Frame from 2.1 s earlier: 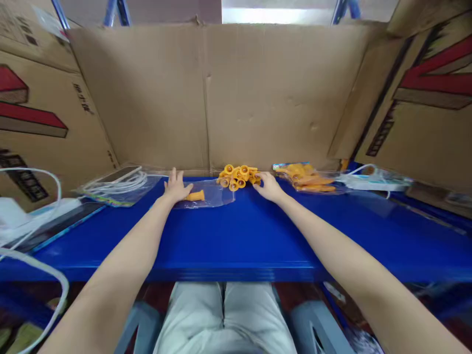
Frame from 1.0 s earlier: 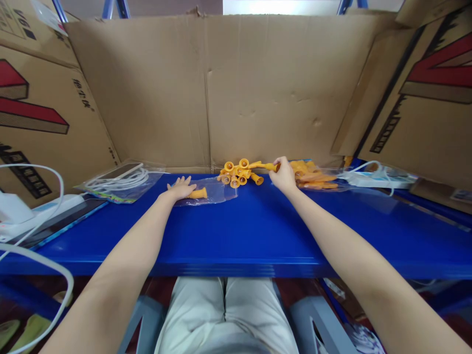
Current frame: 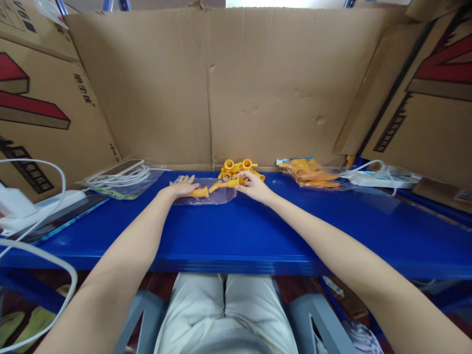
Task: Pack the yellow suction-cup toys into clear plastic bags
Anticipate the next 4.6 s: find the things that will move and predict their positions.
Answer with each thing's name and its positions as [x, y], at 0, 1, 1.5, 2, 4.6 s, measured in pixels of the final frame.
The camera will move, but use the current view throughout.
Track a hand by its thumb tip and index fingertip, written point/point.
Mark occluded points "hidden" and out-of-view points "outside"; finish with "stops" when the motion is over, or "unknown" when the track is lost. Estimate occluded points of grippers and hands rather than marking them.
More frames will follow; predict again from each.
yellow suction-cup toy: [224, 184] [217, 192] [204, 185] stops
yellow suction-cup toy: [257, 177] [257, 177] [257, 177] [257, 177] [261, 186]
right hand: [235, 186]/[235, 179] [224, 199]/[224, 192] [210, 191]/[210, 187] [206, 193]/[205, 193] [268, 192]/[268, 189]

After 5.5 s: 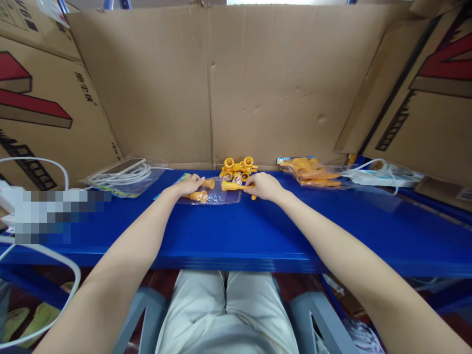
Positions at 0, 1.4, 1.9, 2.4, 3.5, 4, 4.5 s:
yellow suction-cup toy: [238, 187] [232, 185] [227, 187] [221, 188] stops
right hand: [246, 190]/[245, 189] [242, 188]/[241, 187] [235, 188]/[231, 184] [229, 197]/[220, 188] [251, 175]/[248, 167] [246, 167]/[241, 159] [248, 163]/[243, 157]

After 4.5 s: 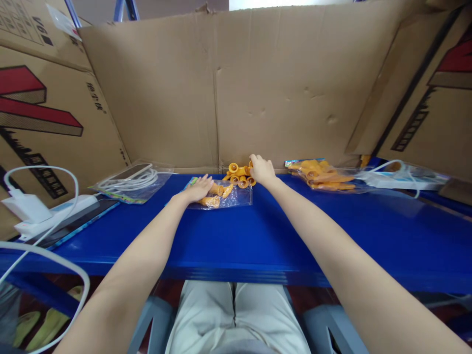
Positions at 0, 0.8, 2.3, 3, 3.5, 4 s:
yellow suction-cup toy: [252, 165] [271, 176] [238, 193] [231, 196] [224, 199] [222, 200]
right hand: [255, 166]/[250, 160] [266, 171]/[265, 158] [246, 195]/[245, 196] [240, 198]/[238, 197] [236, 201]/[232, 202] [236, 203]/[227, 201]

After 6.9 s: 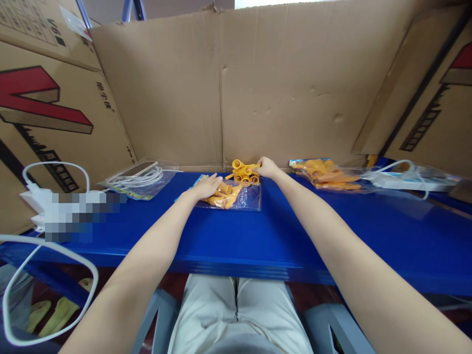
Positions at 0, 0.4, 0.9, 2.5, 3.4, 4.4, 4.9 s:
yellow suction-cup toy: [244, 166] [271, 153] [277, 185] [246, 192] [241, 196] [231, 197] [229, 197]
right hand: [252, 169]/[256, 165] [270, 142]/[274, 141] [271, 189]/[262, 184] [247, 196]/[248, 195] [244, 188]/[242, 187] [237, 192]/[242, 188] [236, 195]/[239, 195]

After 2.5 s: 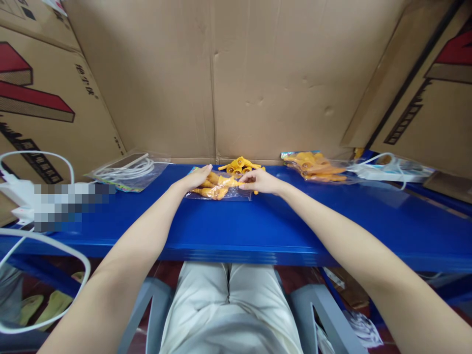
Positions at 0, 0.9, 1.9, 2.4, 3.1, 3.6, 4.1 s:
clear plastic bag with colorful header: [217, 187] [216, 188] [214, 189] [213, 188] [211, 187] [205, 188] [223, 191]
yellow suction-cup toy: [237, 183] [232, 188] [222, 188] [220, 188] hidden hidden hidden
left hand: [214, 163]/[216, 168] [219, 169]/[218, 165] [225, 174]/[222, 176] [223, 167]/[222, 168] [208, 172]/[211, 168] [203, 167]/[197, 171] [212, 174]/[205, 180]
right hand: [238, 187]/[239, 187] [236, 180]/[234, 178] [228, 183]/[233, 180] [227, 186]/[230, 186] [228, 169]/[230, 190] [229, 187]/[232, 192] [257, 172]/[255, 173]

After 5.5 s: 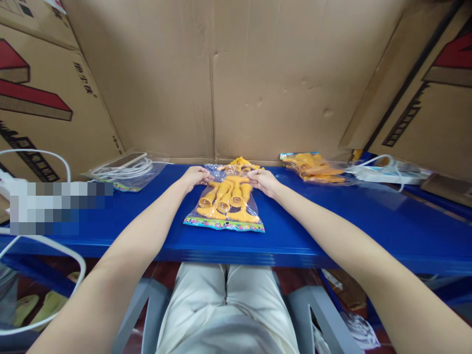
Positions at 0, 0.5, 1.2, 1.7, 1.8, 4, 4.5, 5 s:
clear plastic bag with colorful header: [226, 200] [226, 202] [226, 199] [224, 200] [222, 201] [314, 161] stops
left hand: [216, 176]/[209, 174] [213, 176]/[214, 172] [203, 180]/[208, 183] [205, 179]/[207, 183] [207, 177]/[209, 181] [199, 171]/[207, 174] stops
right hand: [246, 176]/[249, 174] [246, 176]/[245, 173] [254, 180]/[251, 183] [251, 180]/[250, 184] [246, 175]/[251, 184] [332, 154]/[334, 156] [331, 156]/[335, 157] [319, 155]/[321, 154]

